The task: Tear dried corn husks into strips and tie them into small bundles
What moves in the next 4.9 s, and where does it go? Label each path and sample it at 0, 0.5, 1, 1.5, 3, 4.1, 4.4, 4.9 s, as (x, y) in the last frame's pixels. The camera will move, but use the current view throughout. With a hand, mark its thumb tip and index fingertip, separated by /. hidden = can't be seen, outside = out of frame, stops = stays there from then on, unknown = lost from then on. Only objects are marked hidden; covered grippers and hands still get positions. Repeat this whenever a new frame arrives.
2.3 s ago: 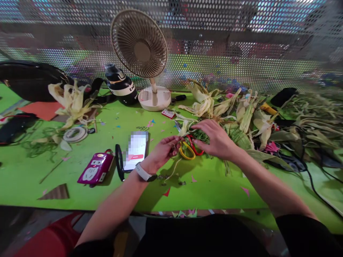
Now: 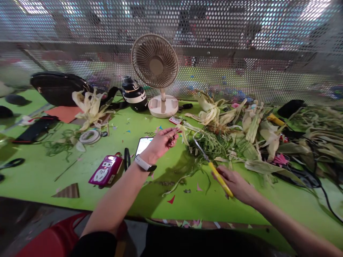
small corn husk bundle: (181, 131) (189, 144) (189, 144) (190, 153) (187, 141) (192, 150) (195, 149) (191, 144)
left hand: (179, 132)/(179, 132) (194, 142)/(191, 145) (191, 148)/(192, 152) (197, 156)/(196, 163) (189, 145)/(187, 149) (197, 152)/(194, 156) (198, 155)/(195, 159) (189, 146)/(188, 151)
right hand: (213, 173)/(218, 181) (194, 150)/(195, 147) (200, 139)/(203, 142) (184, 142)/(183, 142) (193, 152)/(195, 158) (197, 144)/(193, 146) (199, 145)/(195, 146) (198, 158)/(193, 159)

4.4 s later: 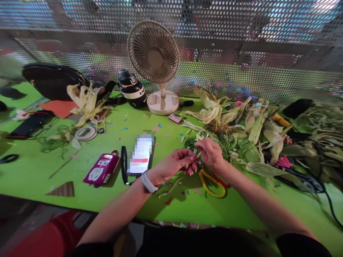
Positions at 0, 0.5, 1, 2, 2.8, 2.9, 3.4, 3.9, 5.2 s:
small corn husk bundle: (195, 151) (191, 144) (190, 154) (194, 144) (193, 155) (193, 157) (197, 146) (193, 145) (193, 144)
left hand: (197, 157)/(195, 160) (188, 147)/(187, 152) (195, 163)/(198, 162) (191, 150)/(189, 152) (196, 159)/(195, 164) (197, 158)/(196, 162) (194, 155)/(192, 156) (194, 152)/(192, 154) (194, 151)/(192, 150)
right hand: (199, 146)/(195, 147) (198, 160)/(192, 160) (185, 145)/(188, 148) (196, 151)/(193, 154) (194, 149)/(193, 152) (192, 147)/(188, 145) (200, 153)/(195, 140) (200, 155)/(196, 149) (193, 159)/(190, 160)

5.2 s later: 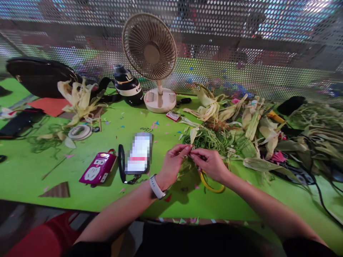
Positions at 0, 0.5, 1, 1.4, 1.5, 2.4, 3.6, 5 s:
small corn husk bundle: (192, 141) (199, 144) (199, 149) (198, 149) (197, 150) stops
left hand: (192, 148)/(191, 147) (193, 156)/(199, 148) (200, 164)/(201, 165) (199, 165)/(201, 166) (200, 168)/(205, 168) (202, 168)/(205, 167) (201, 165)/(197, 162) (195, 163)/(196, 158)
right hand: (191, 156)/(188, 157) (200, 153)/(199, 156) (203, 155)/(203, 157) (204, 150)/(199, 147) (201, 151)/(196, 146) (199, 150)/(195, 146) (205, 158)/(203, 164) (195, 156)/(198, 160)

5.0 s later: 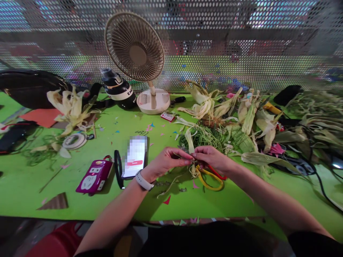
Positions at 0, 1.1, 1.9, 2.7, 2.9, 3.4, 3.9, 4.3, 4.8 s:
left hand: (191, 164)/(192, 158) (187, 159)/(194, 157) (187, 158)/(188, 161) (188, 160)/(190, 162) (187, 160)/(191, 162) (187, 160)/(191, 161) (190, 159)/(193, 158) (188, 165)/(185, 169) (193, 151)/(191, 159)
right hand: (190, 156)/(194, 160) (190, 153)/(195, 159) (194, 155)/(192, 155) (195, 155)/(193, 158) (196, 152)/(194, 154) (199, 158)/(190, 158) (202, 156)/(200, 159) (209, 165)/(209, 168) (208, 155)/(208, 156)

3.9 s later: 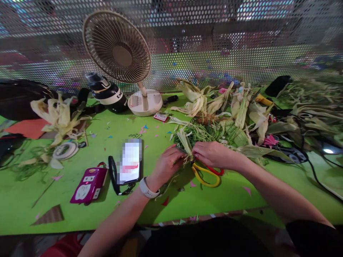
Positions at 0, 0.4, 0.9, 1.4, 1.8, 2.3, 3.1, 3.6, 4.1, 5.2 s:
left hand: (186, 159)/(188, 157) (184, 165)/(181, 168) (188, 150)/(186, 159) (190, 157)/(187, 163) (189, 154)/(188, 160) (195, 163)/(193, 160) (198, 177)/(187, 144) (196, 171)/(193, 149) (194, 162)/(192, 161) (197, 164)/(193, 165)
right hand: (197, 154)/(196, 157) (205, 163)/(205, 166) (203, 153)/(202, 154) (199, 161)/(200, 166) (199, 161)/(198, 165) (199, 157)/(196, 152) (191, 165)/(185, 163) (193, 160)/(192, 162) (196, 155)/(193, 149) (196, 158)/(197, 162)

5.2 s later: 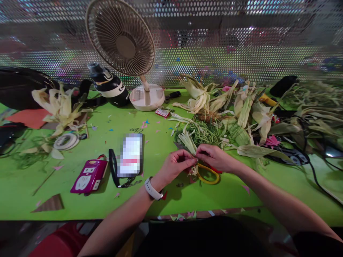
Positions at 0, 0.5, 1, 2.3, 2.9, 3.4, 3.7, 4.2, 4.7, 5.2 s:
left hand: (197, 161)/(193, 161) (195, 159)/(191, 160) (194, 158)/(191, 159) (193, 160)/(191, 156) (184, 161)/(194, 157) (187, 162)/(192, 160) (189, 162)/(191, 160) (189, 162)/(194, 160) (193, 162)/(194, 161) (196, 165)/(197, 165)
right hand: (196, 155)/(197, 159) (198, 154)/(194, 154) (197, 160)/(195, 160) (203, 162)/(196, 154) (198, 157)/(195, 155) (195, 163)/(192, 162) (195, 158)/(191, 158) (208, 155)/(202, 156) (214, 151)/(214, 155) (195, 147)/(205, 159)

